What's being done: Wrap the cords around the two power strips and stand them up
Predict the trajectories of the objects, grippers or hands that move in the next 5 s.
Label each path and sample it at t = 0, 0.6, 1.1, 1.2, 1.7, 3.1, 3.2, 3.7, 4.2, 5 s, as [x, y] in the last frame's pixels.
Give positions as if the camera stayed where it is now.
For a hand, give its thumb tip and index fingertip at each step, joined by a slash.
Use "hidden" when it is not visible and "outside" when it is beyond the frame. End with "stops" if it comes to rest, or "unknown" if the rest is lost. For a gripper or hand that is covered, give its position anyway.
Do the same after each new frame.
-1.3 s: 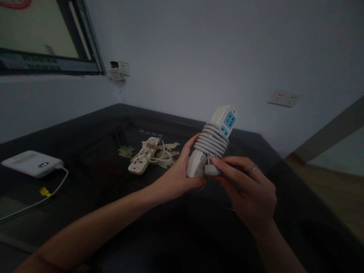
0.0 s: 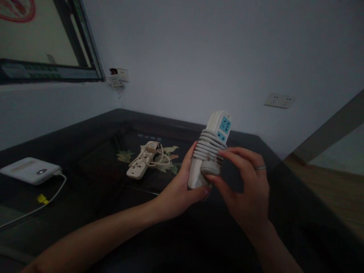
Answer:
white power strip with blue sockets and grey cord: [210, 149] [218, 172] [217, 168] [216, 162] [216, 161] [221, 184] [221, 185] [221, 174] [206, 168] [194, 163]
left hand: [212, 190]/[197, 143] [218, 205]/[210, 162] [215, 196]/[210, 155] [213, 191]/[209, 153] [213, 194]/[208, 152] [208, 199]/[215, 175] [206, 200]/[213, 175] [202, 175]/[207, 159] [201, 163]/[204, 155] [190, 152]/[195, 150]
right hand: [211, 170]/[219, 153] [206, 177]/[206, 153] [205, 180]/[210, 148] [209, 176]/[213, 146] [217, 173]/[214, 152] [206, 190]/[205, 167] [205, 190]/[205, 169] [213, 174]/[215, 161] [204, 173]/[214, 144] [191, 178]/[199, 151]

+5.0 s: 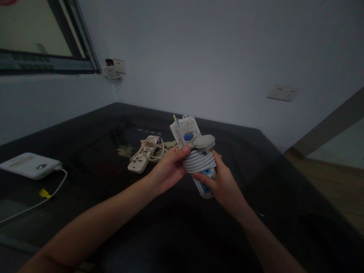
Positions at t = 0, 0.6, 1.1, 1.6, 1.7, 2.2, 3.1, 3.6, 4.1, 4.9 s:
white power strip with blue sockets and grey cord: [196, 157] [194, 158] [194, 158] [214, 163] [226, 167] [244, 173] [244, 173] [244, 170] [245, 171] [248, 173]
left hand: [192, 145]/[197, 144] [190, 141]/[194, 142] [190, 139]/[194, 140] [202, 155]/[203, 147] [205, 162]/[204, 150] [210, 176]/[213, 165] [214, 180]/[217, 173] [216, 185]/[219, 180] [217, 189]/[220, 184] [211, 178]/[217, 176]
right hand: [193, 172]/[201, 145] [191, 170]/[199, 146] [191, 169]/[204, 140] [207, 176]/[221, 152] [221, 175]/[234, 158] [240, 177]/[250, 170] [243, 183]/[253, 170] [245, 182]/[255, 170] [246, 183]/[254, 171] [249, 175]/[258, 168]

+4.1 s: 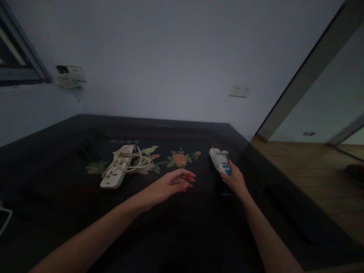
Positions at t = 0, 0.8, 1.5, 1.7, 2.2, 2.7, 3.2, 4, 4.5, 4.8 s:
white power strip with cream cord: [119, 166] [119, 166] [122, 164] [123, 165] [147, 172] [174, 193] [170, 206] [171, 205] [172, 204] [171, 207]
left hand: [191, 184]/[195, 179] [182, 175]/[188, 172] [129, 170]/[115, 153] [128, 173]/[113, 152] [150, 184]/[141, 157] [175, 212]/[171, 174] [170, 195]/[170, 175] [177, 179]/[178, 179] [184, 185]/[184, 184] [180, 193]/[183, 187]
right hand: [222, 173]/[227, 160] [222, 165]/[229, 157] [205, 174]/[203, 169] [196, 181]/[193, 178] [195, 183]/[191, 178] [190, 187]/[190, 173] [192, 189]/[190, 173] [202, 179]/[198, 178] [200, 182]/[199, 184] [191, 193]/[191, 191]

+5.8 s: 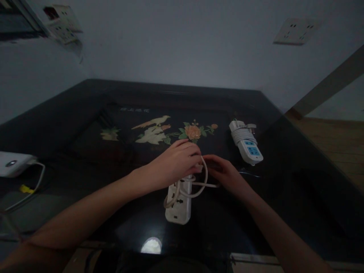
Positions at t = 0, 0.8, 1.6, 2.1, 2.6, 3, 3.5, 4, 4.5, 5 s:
white power strip with cream cord: [181, 186] [178, 188] [178, 183] [177, 183] [176, 179] [180, 180] [183, 180] [182, 185] stops
left hand: [199, 170]/[199, 166] [201, 175]/[209, 158] [196, 153]/[196, 152] [194, 146]/[196, 147] [181, 135]/[184, 133] [159, 175]/[160, 176] [169, 195]/[174, 190] [165, 192]/[171, 191] [163, 190]/[168, 186] [167, 194]/[171, 182]
right hand: [204, 170]/[197, 161] [202, 171]/[198, 163] [215, 162]/[214, 149] [233, 147]/[233, 139] [236, 149]/[238, 142] [228, 153]/[231, 144] [221, 169]/[218, 165] [223, 175]/[221, 168] [229, 178]/[225, 170] [170, 222]/[164, 210]

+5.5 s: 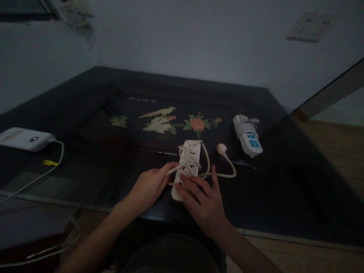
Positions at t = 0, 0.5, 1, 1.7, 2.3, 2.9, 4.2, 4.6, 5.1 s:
white power strip with cream cord: [187, 169] [187, 172] [187, 171] [189, 173] [189, 174] [187, 172] [181, 168] [173, 164] [190, 191]
left hand: [169, 175]/[179, 166] [162, 172]/[173, 166] [174, 180]/[181, 179] [158, 171]/[169, 162] [174, 194]/[182, 186] [180, 204]/[182, 175] [172, 195]/[171, 171] [164, 182]/[168, 164] [172, 178]/[178, 169]
right hand: [185, 193]/[176, 187] [190, 197]/[182, 192] [193, 196]/[182, 189] [199, 197]/[191, 190] [200, 199]/[188, 191] [227, 154]/[216, 140] [255, 177]/[266, 157] [239, 148]/[254, 128] [229, 114]/[232, 113]

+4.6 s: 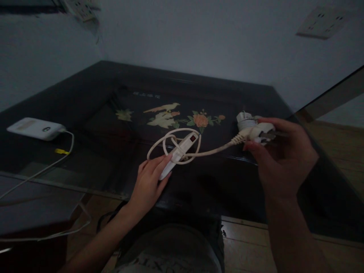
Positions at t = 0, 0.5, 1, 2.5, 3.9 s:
white power strip with cream cord: [179, 155] [194, 180] [198, 183] [199, 185] [189, 184]
left hand: [168, 173]/[172, 156] [177, 168]/[182, 161] [183, 163]/[189, 159] [193, 167]/[202, 158] [158, 145]/[163, 138]
right hand: [242, 139]/[258, 121] [234, 108]/[237, 107] [231, 138]/[230, 132] [206, 152]/[207, 148] [208, 170]/[209, 161]

